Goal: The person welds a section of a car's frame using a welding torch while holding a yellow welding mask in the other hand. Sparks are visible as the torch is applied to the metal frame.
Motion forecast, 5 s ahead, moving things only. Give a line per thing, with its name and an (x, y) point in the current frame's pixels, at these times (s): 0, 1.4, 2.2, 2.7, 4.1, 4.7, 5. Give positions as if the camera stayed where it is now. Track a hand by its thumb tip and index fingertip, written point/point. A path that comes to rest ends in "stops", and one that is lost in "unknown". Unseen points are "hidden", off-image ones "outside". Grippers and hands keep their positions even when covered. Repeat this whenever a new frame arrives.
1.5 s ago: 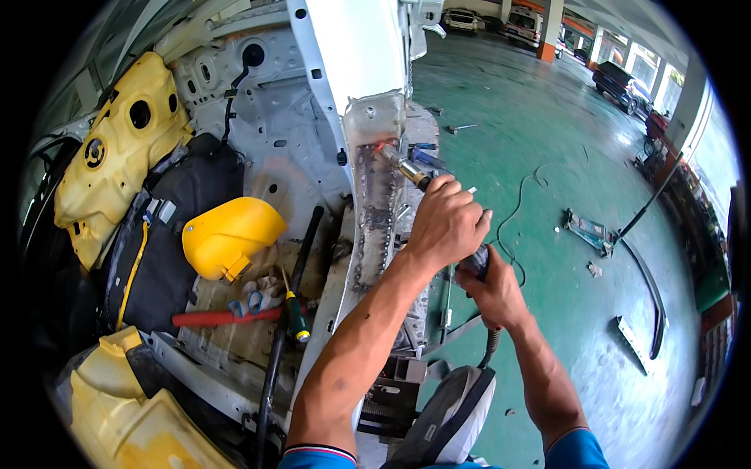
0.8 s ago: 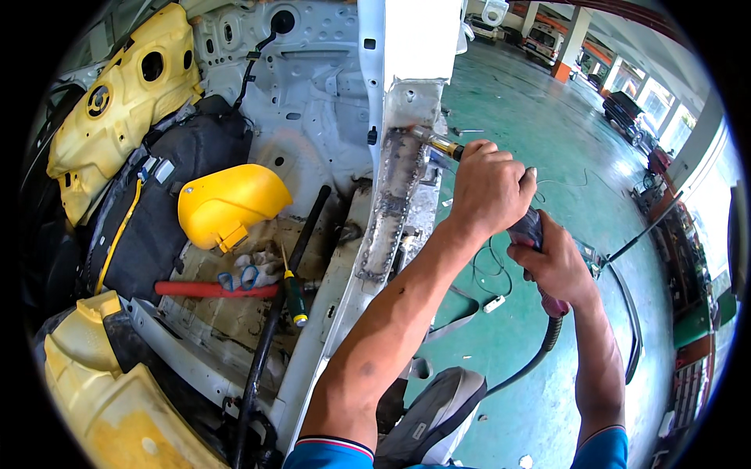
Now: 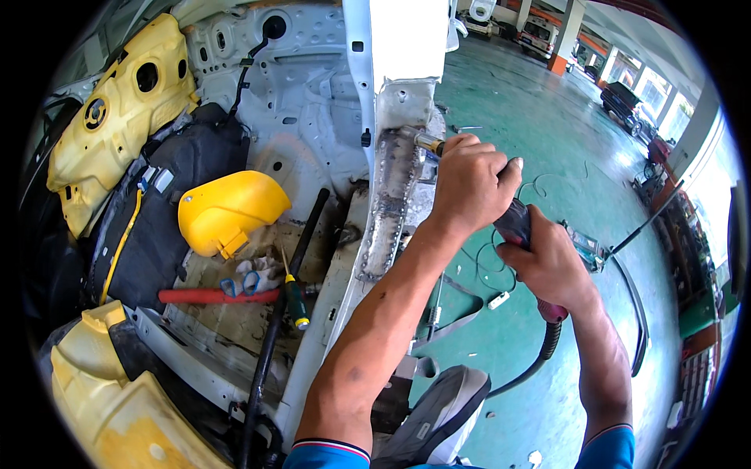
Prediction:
welding torch: (487, 188) (492, 192) (498, 209) (496, 210) (480, 206) (504, 213) (491, 206)
left hand: (517, 163)/(494, 181) (521, 168)/(497, 185) (534, 187)/(509, 201) (533, 200)/(510, 205) (499, 169)/(482, 182) (533, 203)/(511, 203) (517, 192)/(499, 195)
right hand: (507, 248)/(525, 237) (504, 254)/(523, 243) (511, 269)/(526, 257) (508, 270)/(523, 259) (496, 252)/(511, 241) (510, 267)/(524, 251) (500, 262)/(514, 245)

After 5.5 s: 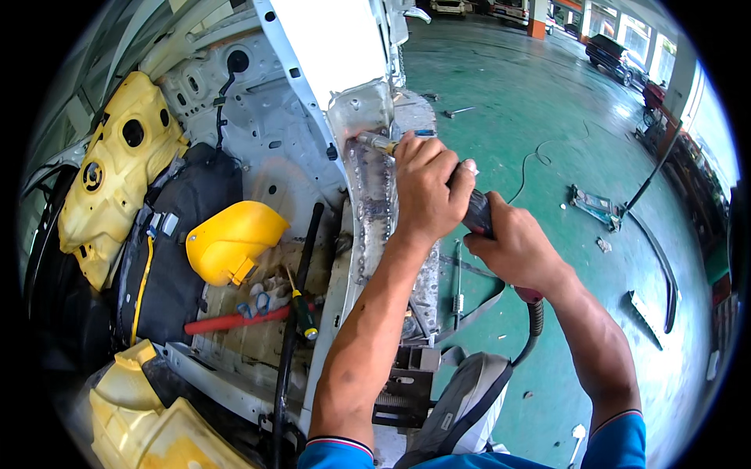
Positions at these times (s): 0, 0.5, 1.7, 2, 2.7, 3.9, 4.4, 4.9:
welding torch: (455, 185) (452, 191) (439, 182) (439, 185) (522, 300) (654, 342) (563, 367) (501, 337)
left hand: (470, 164)/(456, 172) (468, 166)/(451, 177) (429, 145)/(426, 152) (427, 157)/(424, 150) (468, 373)/(470, 358) (328, 372)/(316, 366) (311, 371)/(300, 364) (316, 379)/(302, 376)
right hand: (476, 240)/(490, 222) (481, 243)/(489, 225) (469, 233)/(469, 207) (465, 244)/(469, 214) (535, 348)/(547, 330) (631, 382)/(636, 374) (576, 393)/(584, 377) (535, 349)/(533, 330)

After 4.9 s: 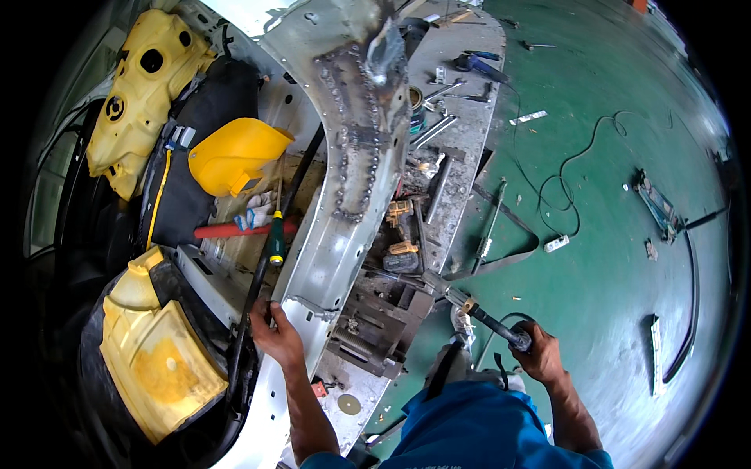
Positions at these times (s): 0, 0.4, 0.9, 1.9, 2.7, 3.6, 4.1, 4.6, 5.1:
welding torch: (485, 319) (483, 299) (509, 282) (522, 266) (570, 186) (588, 96) (603, 55) outside (527, 85)
yellow welding mask: (235, 156) (235, 156) (235, 156) (249, 168) (291, 396) (432, 351) (429, 367) (455, 365) (453, 358)
left hand: (273, 305)/(263, 298) (266, 296)/(259, 292) (240, 191)/(244, 195) (223, 181)/(214, 187) (374, 415)/(355, 402) (481, 376)/(459, 370) (481, 377)/(468, 375) (509, 370)/(497, 368) (521, 359)/(498, 362)
right hand: (514, 350)/(521, 328) (509, 333)/(516, 313) (524, 321)/(533, 301) (542, 302)/(550, 283) (591, 219)/(589, 210) (611, 171)/(601, 151) (611, 77)/(602, 76) outside (573, 110)/(558, 90)

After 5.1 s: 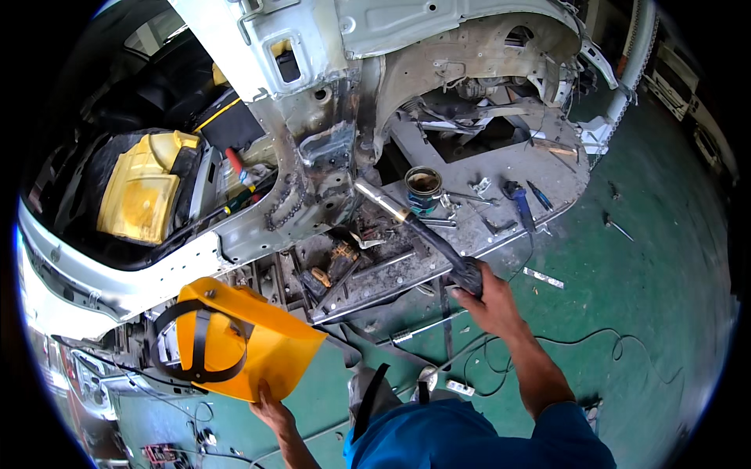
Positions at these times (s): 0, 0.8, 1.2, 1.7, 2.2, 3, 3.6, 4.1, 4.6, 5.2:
welding torch: (432, 238) (410, 206) (400, 200) (442, 245) (428, 231) (407, 209) hidden hidden hidden hidden
yellow welding mask: (244, 342) (257, 266) (264, 255) (303, 202) (328, 190) (217, 240) (308, 197) (320, 187) (321, 183) (328, 184)
left hand: (263, 382)/(258, 371) (258, 323)/(256, 316) (260, 314)/(256, 308) (270, 281)/(272, 277) (278, 264)/(281, 262) (220, 298)/(220, 293) (266, 272)/(263, 264) (276, 264)/(274, 257) stops
right hand: (458, 289)/(468, 264) (417, 262)/(430, 248) (408, 256)/(424, 240) (417, 257)/(428, 239) (411, 260)/(413, 251) (413, 262)/(432, 242) (409, 259)/(425, 239) (409, 257)/(412, 247) stops

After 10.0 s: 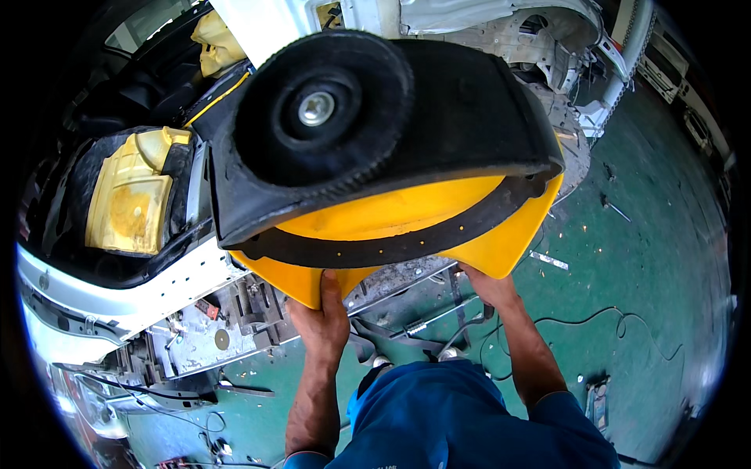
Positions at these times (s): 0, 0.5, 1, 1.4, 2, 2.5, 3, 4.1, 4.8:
yellow welding mask: (387, 176) (388, 175) (389, 174) (387, 175) (388, 175) (376, 181) (252, 242) (349, 197) (371, 182)

